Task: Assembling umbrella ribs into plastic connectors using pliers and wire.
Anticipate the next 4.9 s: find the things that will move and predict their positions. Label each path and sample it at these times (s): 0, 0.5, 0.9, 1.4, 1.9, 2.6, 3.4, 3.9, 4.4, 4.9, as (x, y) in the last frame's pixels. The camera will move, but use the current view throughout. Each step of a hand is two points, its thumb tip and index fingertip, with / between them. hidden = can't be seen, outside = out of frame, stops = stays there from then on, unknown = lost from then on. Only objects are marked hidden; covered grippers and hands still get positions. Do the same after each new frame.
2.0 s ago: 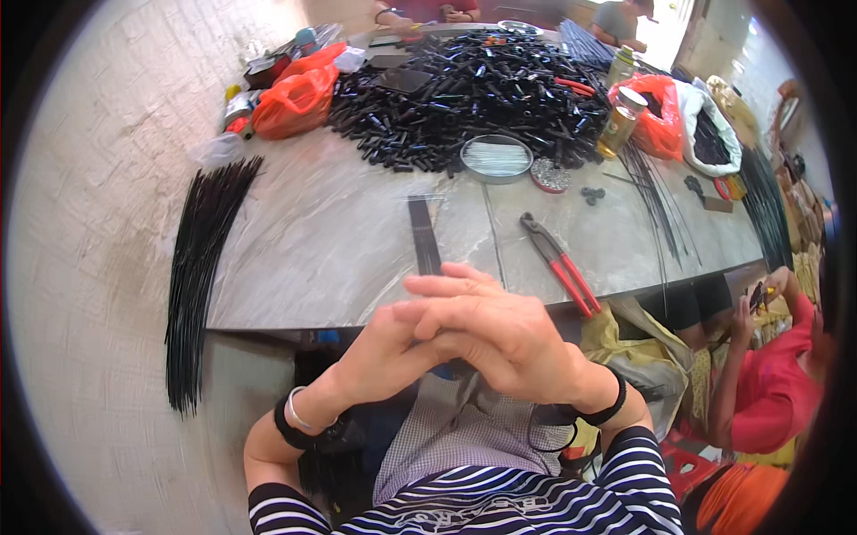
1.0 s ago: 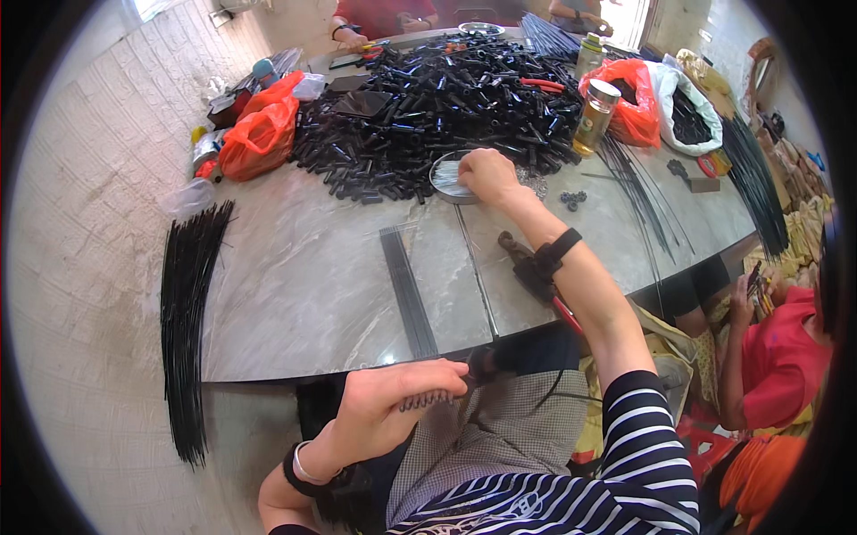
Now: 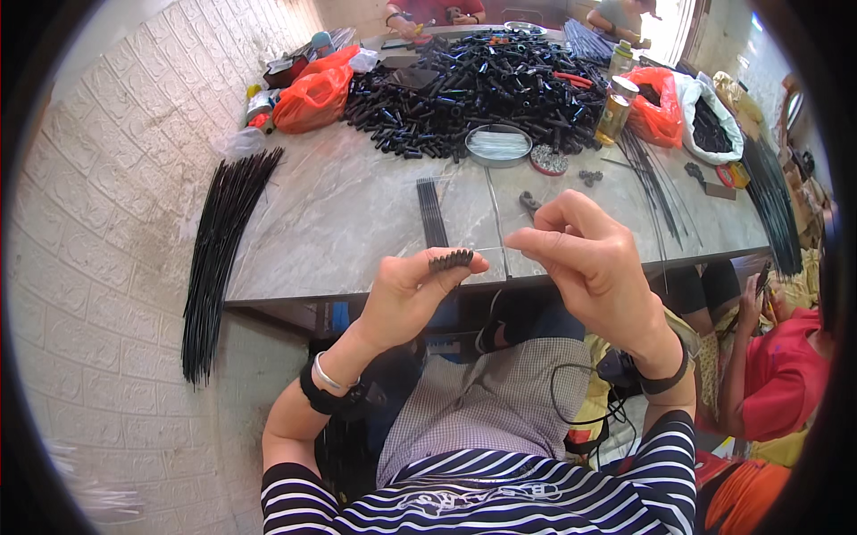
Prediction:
bundle of black umbrella ribs: (435, 234) (434, 235) (434, 240) (434, 241) (434, 241) (436, 233) (573, 324) (519, 353) (365, 267) (488, 316)
short silver wire: (490, 249) (481, 252) (485, 261) (484, 255) (469, 259) (632, 335) (735, 391) (663, 346) (581, 301) (509, 266)
left hand: (460, 270)/(476, 262) (458, 272)/(474, 262) (468, 280)/(483, 263) (469, 279)/(485, 258) (470, 286)/(485, 251) (472, 301)/(477, 279) (484, 332)/(486, 330) (396, 299)/(433, 288) (403, 285)/(385, 244) (493, 289)/(494, 262)
right hand: (546, 257)/(519, 239) (538, 261)/(509, 246) (526, 267)/(506, 256) (535, 258)/(502, 248) (500, 267)/(481, 252) (469, 293)/(446, 257) (501, 322)/(494, 286) (516, 373)/(492, 340) (415, 361)/(420, 329) (473, 364)/(462, 364)

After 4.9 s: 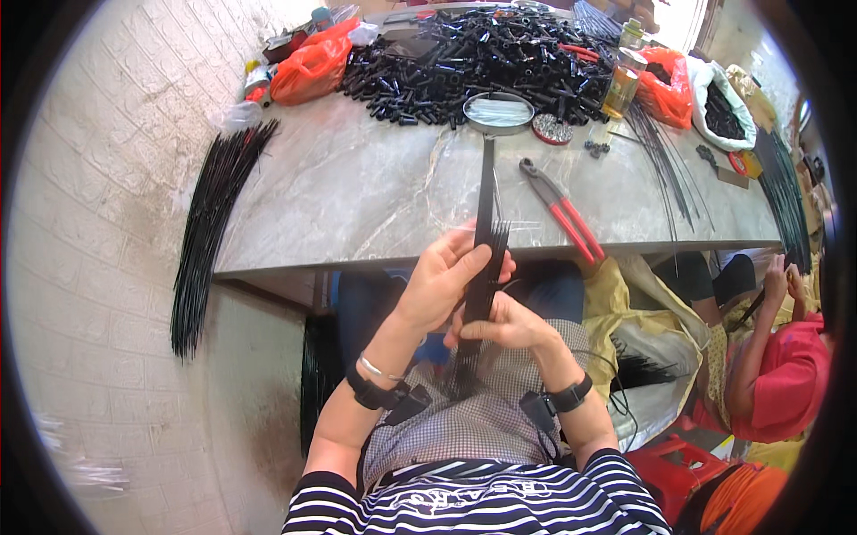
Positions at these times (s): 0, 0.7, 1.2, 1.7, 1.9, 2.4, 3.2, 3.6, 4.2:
bundle of black umbrella ribs: (482, 281) (495, 217) (462, 317) (476, 331) (475, 329) (470, 319) (481, 330) (479, 337) (472, 355)
short silver wire: (506, 226) (474, 234) (450, 241) (475, 242) (477, 241) (465, 243) (483, 254) (474, 244) (467, 252)
black plastic tube connector: hidden hidden hidden hidden hidden hidden (411, 132) (429, 213) (426, 247)
left hand: (486, 248)/(490, 222) (495, 237)/(514, 254) (464, 252)/(478, 261) (471, 260)/(464, 249) (464, 268)/(458, 262) (458, 265)/(456, 264) (409, 138)/(409, 131) (424, 213)/(434, 213) (423, 255)/(441, 248)
right hand: (465, 334)/(453, 334) (519, 139)/(494, 133) (474, 297)/(489, 285) (467, 305)/(460, 310) (466, 302)/(458, 305) (462, 297)/(455, 302) (477, 301)/(469, 305) (473, 304)/(466, 308) (468, 318)/(461, 321)

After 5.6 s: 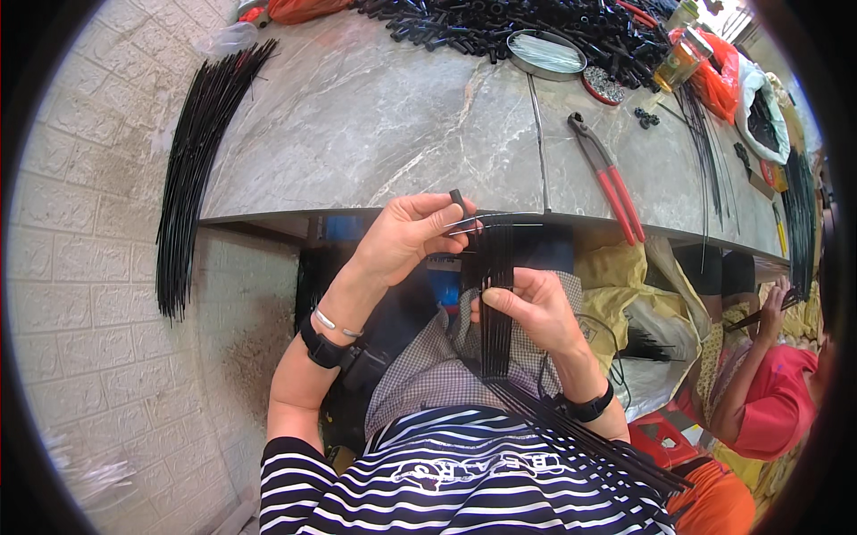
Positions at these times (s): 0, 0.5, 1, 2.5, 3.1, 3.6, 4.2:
short silver wire: (482, 217) (480, 217) (479, 216) (483, 228) (481, 230) (483, 233) (470, 232)
black plastic tube connector: (459, 206) (457, 205) (462, 208) (458, 223) (455, 220) (460, 226) (449, 228)
left hand: (452, 210)/(469, 205) (455, 207)/(467, 201) (457, 208)/(475, 213) (463, 240)/(476, 223) (456, 240)/(462, 219) (455, 246)/(467, 225) (440, 249)/(458, 228)

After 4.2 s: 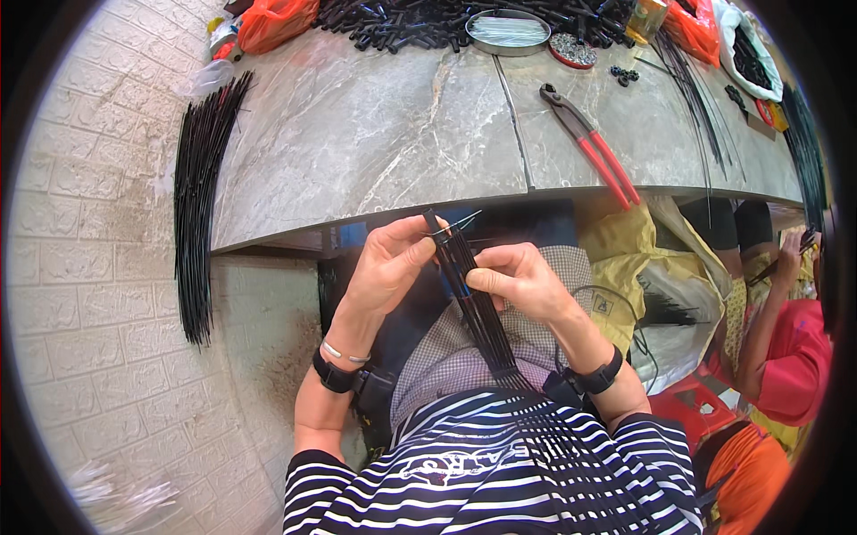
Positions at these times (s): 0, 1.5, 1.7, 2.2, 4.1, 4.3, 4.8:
bundle of black umbrella ribs: (485, 321) (529, 270) (516, 258) (484, 284) (476, 244) (386, 240) (409, 248)
short silver wire: (457, 225) (565, 208) (543, 202) (529, 224) (494, 196) (489, 201) (477, 213)
black plastic tube connector: (434, 225) (549, 201) (540, 186) (508, 210) (477, 180) (471, 184) (459, 195)
left hand: (428, 247)/(443, 223) (541, 223)/(560, 188) (476, 197)/(511, 163) (464, 220)/(480, 192) (481, 215)/(484, 190) (399, 228)/(399, 210) (434, 238)/(430, 214)
right hand: (467, 277)/(463, 280) (541, 267)/(522, 247) (535, 246)/(514, 223) (503, 276)/(486, 245) (487, 247)/(486, 225) (423, 267)/(423, 253) (449, 270)/(441, 241)

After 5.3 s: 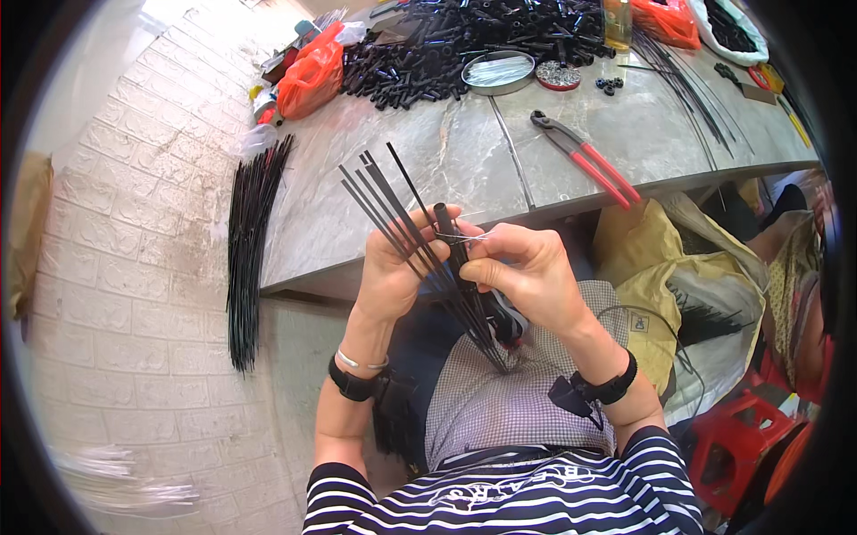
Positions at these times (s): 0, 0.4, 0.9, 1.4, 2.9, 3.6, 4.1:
bundle of black umbrella ribs: (446, 274) (441, 273) (441, 277) (435, 283) (341, 264) (435, 220) (438, 203)
short silver wire: (462, 237) (457, 228) (456, 232) (448, 243) hidden (466, 227) (473, 216)
black plastic tube connector: (445, 222) (437, 217) (437, 220) (428, 231) hidden (446, 212) (448, 200)
left hand: (449, 248)/(452, 207) (437, 239)/(440, 203) (434, 244)/(444, 204) (423, 255)/(433, 214) (299, 229)/(315, 235) (417, 234)/(451, 164) (425, 209)/(467, 177)
right hand: (468, 268)/(468, 261) (461, 265)/(462, 257) (461, 266)/(462, 262) (454, 272)/(458, 266) (483, 267)/(480, 252) (457, 257)/(461, 205) (504, 220)/(511, 199)

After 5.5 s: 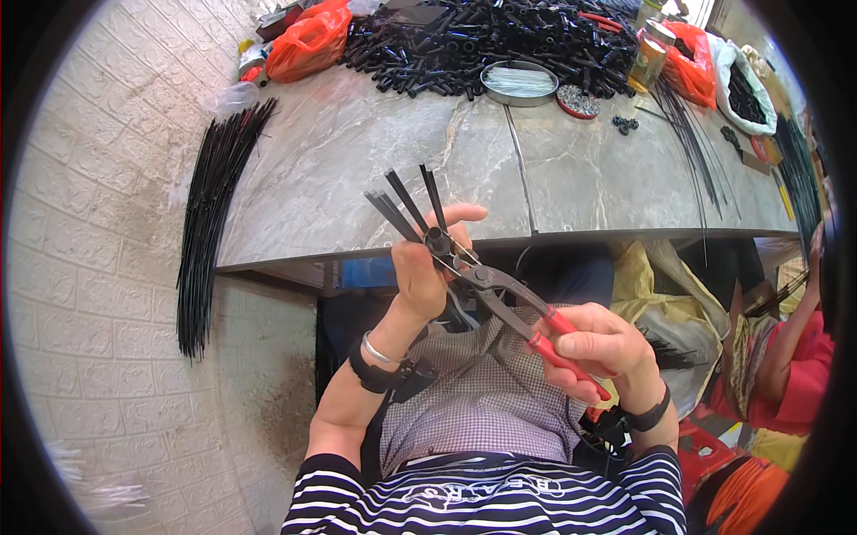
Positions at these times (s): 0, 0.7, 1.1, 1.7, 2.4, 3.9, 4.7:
bundle of black umbrella ribs: (428, 247) (448, 250) (456, 252) (456, 250) (445, 249) (452, 256) (447, 242)
short silver wire: (453, 263) (466, 272) (473, 271) (471, 272) (464, 272) (471, 279) (468, 262)
black plastic tube connector: (438, 243) (457, 253) (464, 251) (465, 252) (455, 251) (462, 258) (456, 241)
left hand: (402, 256)/(472, 209) (425, 257)/(487, 225) (441, 253)/(491, 228) (437, 255)/(490, 242) (433, 254)/(481, 254) (433, 261)/(487, 255) (430, 238)/(483, 237)
right hand: (568, 344)/(535, 352) (536, 345)/(535, 305) (552, 328)/(556, 304) (539, 342)/(542, 314) (540, 331)/(530, 290) (553, 355)/(534, 358) (520, 357)/(532, 352)

